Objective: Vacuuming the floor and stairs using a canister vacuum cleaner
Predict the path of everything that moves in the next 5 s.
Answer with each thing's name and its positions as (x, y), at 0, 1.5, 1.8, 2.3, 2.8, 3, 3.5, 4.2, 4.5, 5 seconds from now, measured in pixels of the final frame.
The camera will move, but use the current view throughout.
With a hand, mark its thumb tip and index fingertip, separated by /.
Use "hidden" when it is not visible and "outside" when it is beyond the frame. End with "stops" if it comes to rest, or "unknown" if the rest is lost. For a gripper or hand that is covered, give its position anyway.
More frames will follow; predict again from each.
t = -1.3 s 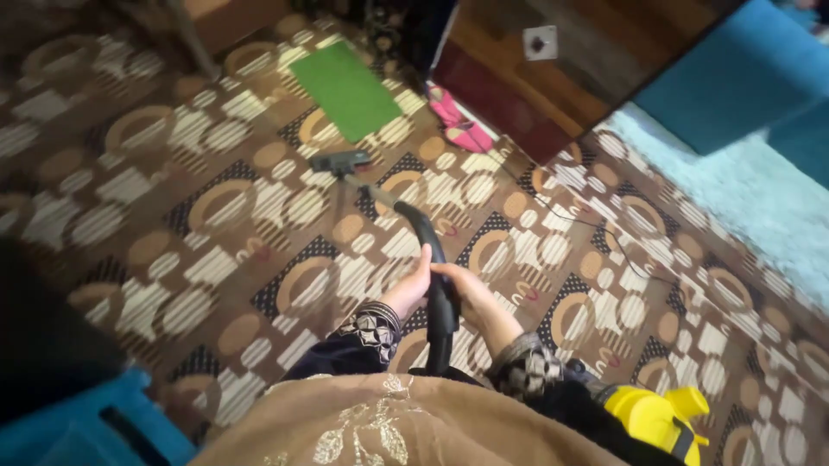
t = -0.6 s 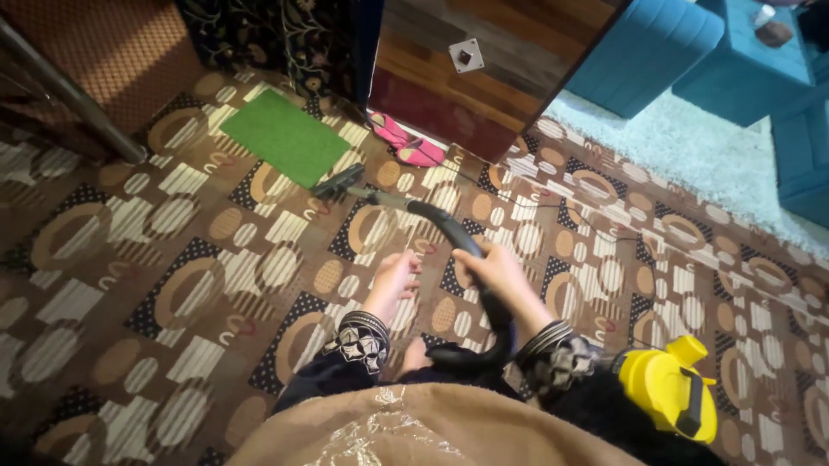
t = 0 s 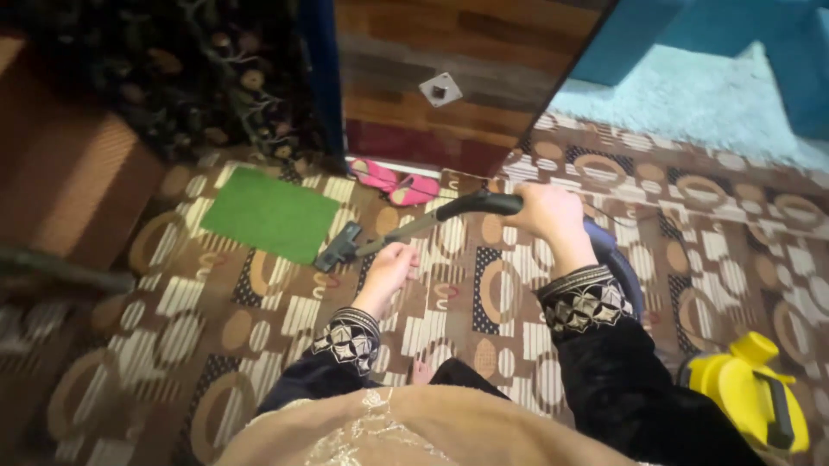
black vacuum wand with hose and floor nozzle: (466, 205) (507, 130) (514, 129) (519, 120) (523, 125) (522, 124) (517, 119) (508, 102) (510, 108) (505, 96)
left hand: (414, 251)/(418, 259) (460, 83)/(458, 91) (488, 88)/(485, 96) (479, 74)/(479, 81) (487, 70)/(487, 78) (490, 69)/(491, 76) (479, 58)/(481, 68) (457, 62)/(459, 69) (470, 58)/(472, 66) (466, 48)/(468, 58)
right hand: (503, 226)/(514, 203) (532, 143)/(553, 131) (533, 142)/(554, 129) (539, 130)/(556, 118) (539, 137)/(559, 124) (536, 136)/(559, 124) (536, 131)/(558, 118) (527, 114)/(549, 110) (526, 119)/(547, 115) (520, 104)/(539, 90)

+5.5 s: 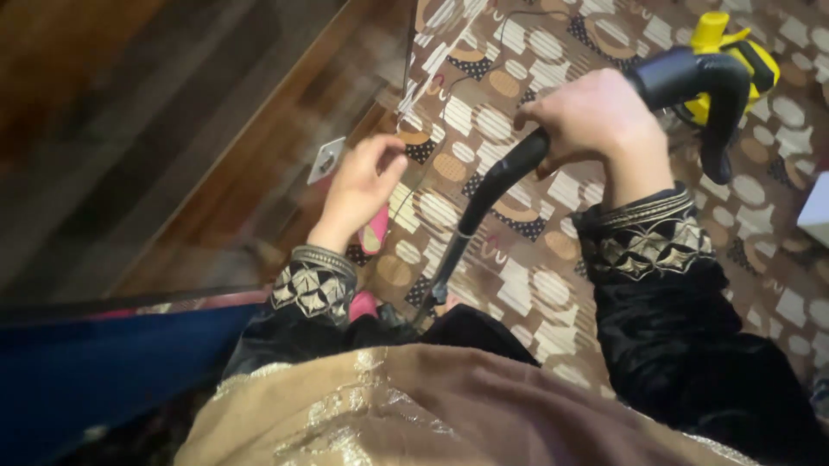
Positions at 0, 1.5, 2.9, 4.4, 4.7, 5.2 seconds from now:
black vacuum wand with hose and floor nozzle: (490, 189) (329, 175) (588, 176) (768, 305) (827, 325) outside
yellow canister vacuum body: (725, 78) (725, 78) outside (675, 100) stops
left hand: (407, 160)/(408, 146) (339, 129)/(354, 131) (594, 134)/(584, 126) outside/(821, 311) outside outside
right hand: (544, 173)/(524, 125) (356, 164)/(346, 121) (622, 171)/(608, 133) (794, 314)/(752, 293) (814, 330)/(775, 309) outside/(797, 410)

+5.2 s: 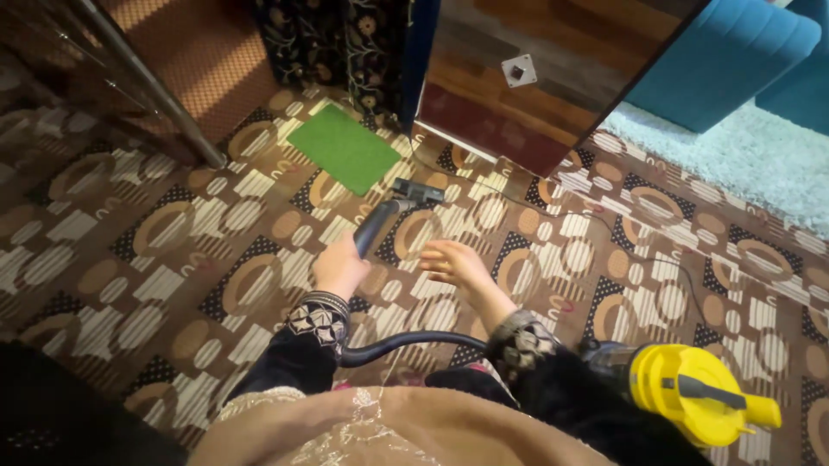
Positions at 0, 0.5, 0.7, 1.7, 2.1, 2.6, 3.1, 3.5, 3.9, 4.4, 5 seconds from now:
black vacuum wand with hose and floor nozzle: (376, 223) (345, 225) (331, 216) (389, 185) (423, 153) (455, 137) (488, 182) (470, 220) (444, 234) (442, 230) (446, 226)
left hand: (370, 264)/(355, 246) (327, 266)/(319, 246) (308, 257)/(301, 245) (369, 224)/(362, 211) (411, 181)/(404, 161) (456, 165)/(441, 155) (443, 194)/(448, 196) (411, 207)/(417, 207) (397, 220)/(400, 218) (395, 220)/(388, 214) (408, 214)/(402, 207)
right hand: (433, 242)/(429, 243) (433, 248)/(429, 247) (430, 237)/(426, 236) (463, 211)/(455, 212) (505, 219)/(498, 221) (474, 180)/(465, 186) (454, 204)/(467, 216) (436, 247)/(452, 256) (409, 264)/(430, 268) (413, 259)/(455, 233) (420, 257)/(454, 227)

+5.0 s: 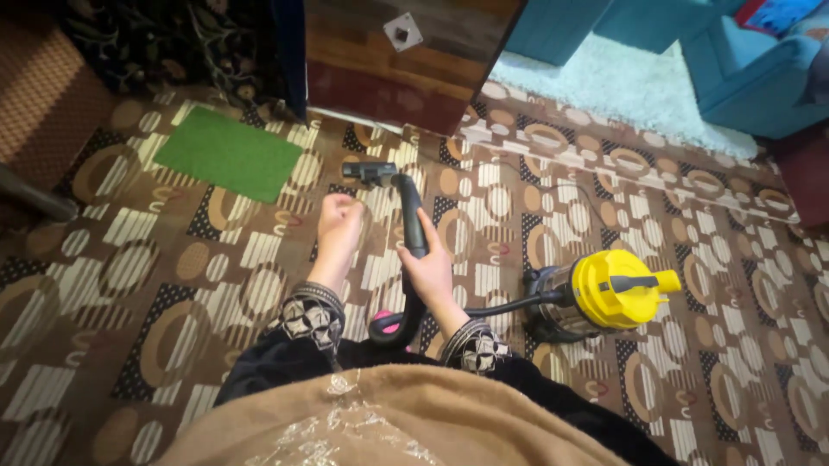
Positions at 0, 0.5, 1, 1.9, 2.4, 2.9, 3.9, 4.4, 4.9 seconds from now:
black vacuum wand with hose and floor nozzle: (411, 207) (417, 188) (445, 156) (437, 128) (427, 175) (427, 239) (403, 268) (325, 281) (245, 233)
left hand: (363, 206)/(352, 200) (361, 194)/(351, 192) (371, 171)/(362, 171) (331, 143)/(322, 145) (313, 207)/(308, 205) (335, 266)/(334, 264) (331, 327)/(324, 323) (249, 324)/(244, 321) (146, 310)/(149, 306)
right hand: (394, 247)/(418, 206) (406, 220)/(420, 193) (437, 190)/(454, 175) (425, 150)/(443, 147) (426, 193)/(443, 182) (428, 277)/(441, 259) (435, 315)/(436, 303) (370, 318)/(368, 297) (289, 270)/(294, 254)

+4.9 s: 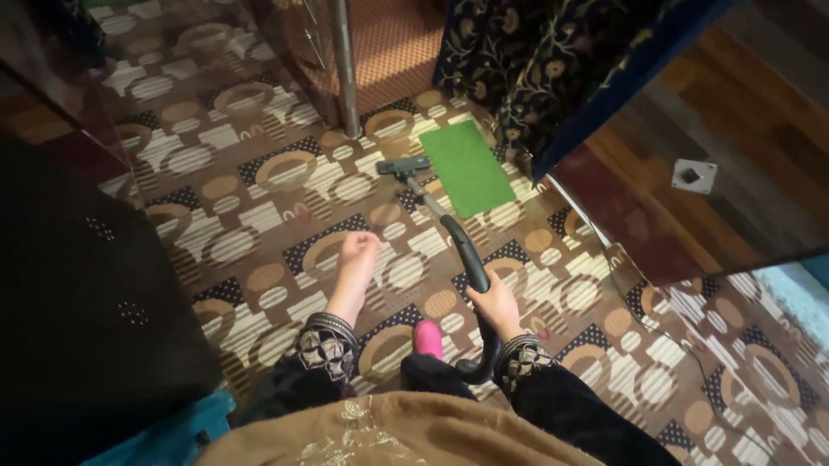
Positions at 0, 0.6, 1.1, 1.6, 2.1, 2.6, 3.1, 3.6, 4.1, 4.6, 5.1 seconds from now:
black vacuum wand with hose and floor nozzle: (461, 241) (533, 157) (495, 181) (468, 186) (465, 141) (464, 120) (470, 181) (480, 176) (512, 124) (443, 140) (449, 125)
left hand: (376, 239)/(376, 237) (453, 167)/(449, 165) (408, 177)/(408, 176) (414, 170)/(413, 170) (409, 142)/(404, 145) (383, 134)/(384, 138) (406, 172)/(409, 179) (412, 144)/(416, 150) (472, 145)/(469, 153) (455, 143)/(444, 156) (469, 134)/(459, 149)
right hand: (466, 290)/(476, 281) (525, 182)/(530, 186) (481, 211)/(490, 214) (460, 219)/(471, 218) (459, 164)/(470, 171) (457, 137)/(472, 152) (462, 204)/(478, 221) (485, 203)/(501, 215) (500, 137)/(500, 161) (445, 153)/(441, 163) (455, 151)/(450, 160)

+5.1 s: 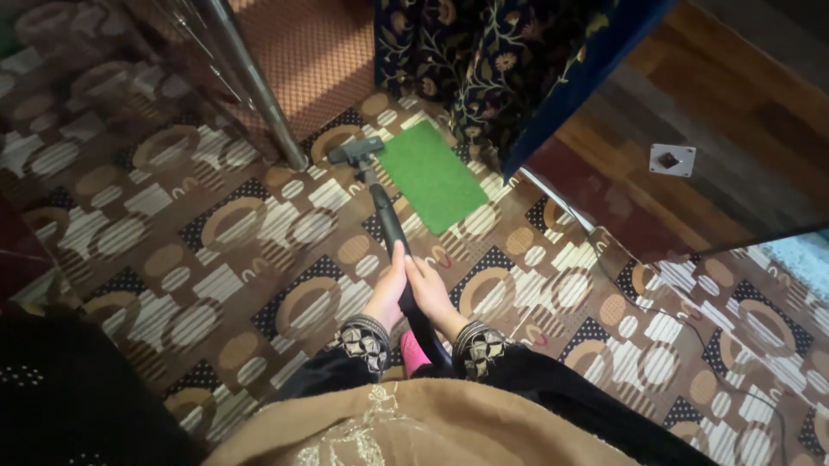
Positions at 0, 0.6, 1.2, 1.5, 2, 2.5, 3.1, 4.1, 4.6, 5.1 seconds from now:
black vacuum wand with hose and floor nozzle: (387, 220) (349, 149) (406, 166) (393, 228) (433, 140) (501, 136) (516, 104) (567, 288) (549, 304) (486, 325)
left hand: (412, 234)/(406, 241) (357, 182)/(351, 192) (342, 222)/(341, 226) (362, 229)/(365, 233) (372, 172)/(373, 176) (450, 134)/(448, 138) (421, 136)/(421, 141) (413, 272)/(418, 272) (381, 312)/(385, 311) (381, 341)/(388, 341)
right hand: (400, 257)/(399, 255) (354, 162)/(356, 174) (410, 173)/(416, 196) (388, 255)/(411, 254) (433, 163)/(443, 181) (509, 166)/(513, 182) (517, 124)/(517, 146) (553, 322)/(569, 331) (532, 346)/(545, 344) (476, 368)/(493, 363)

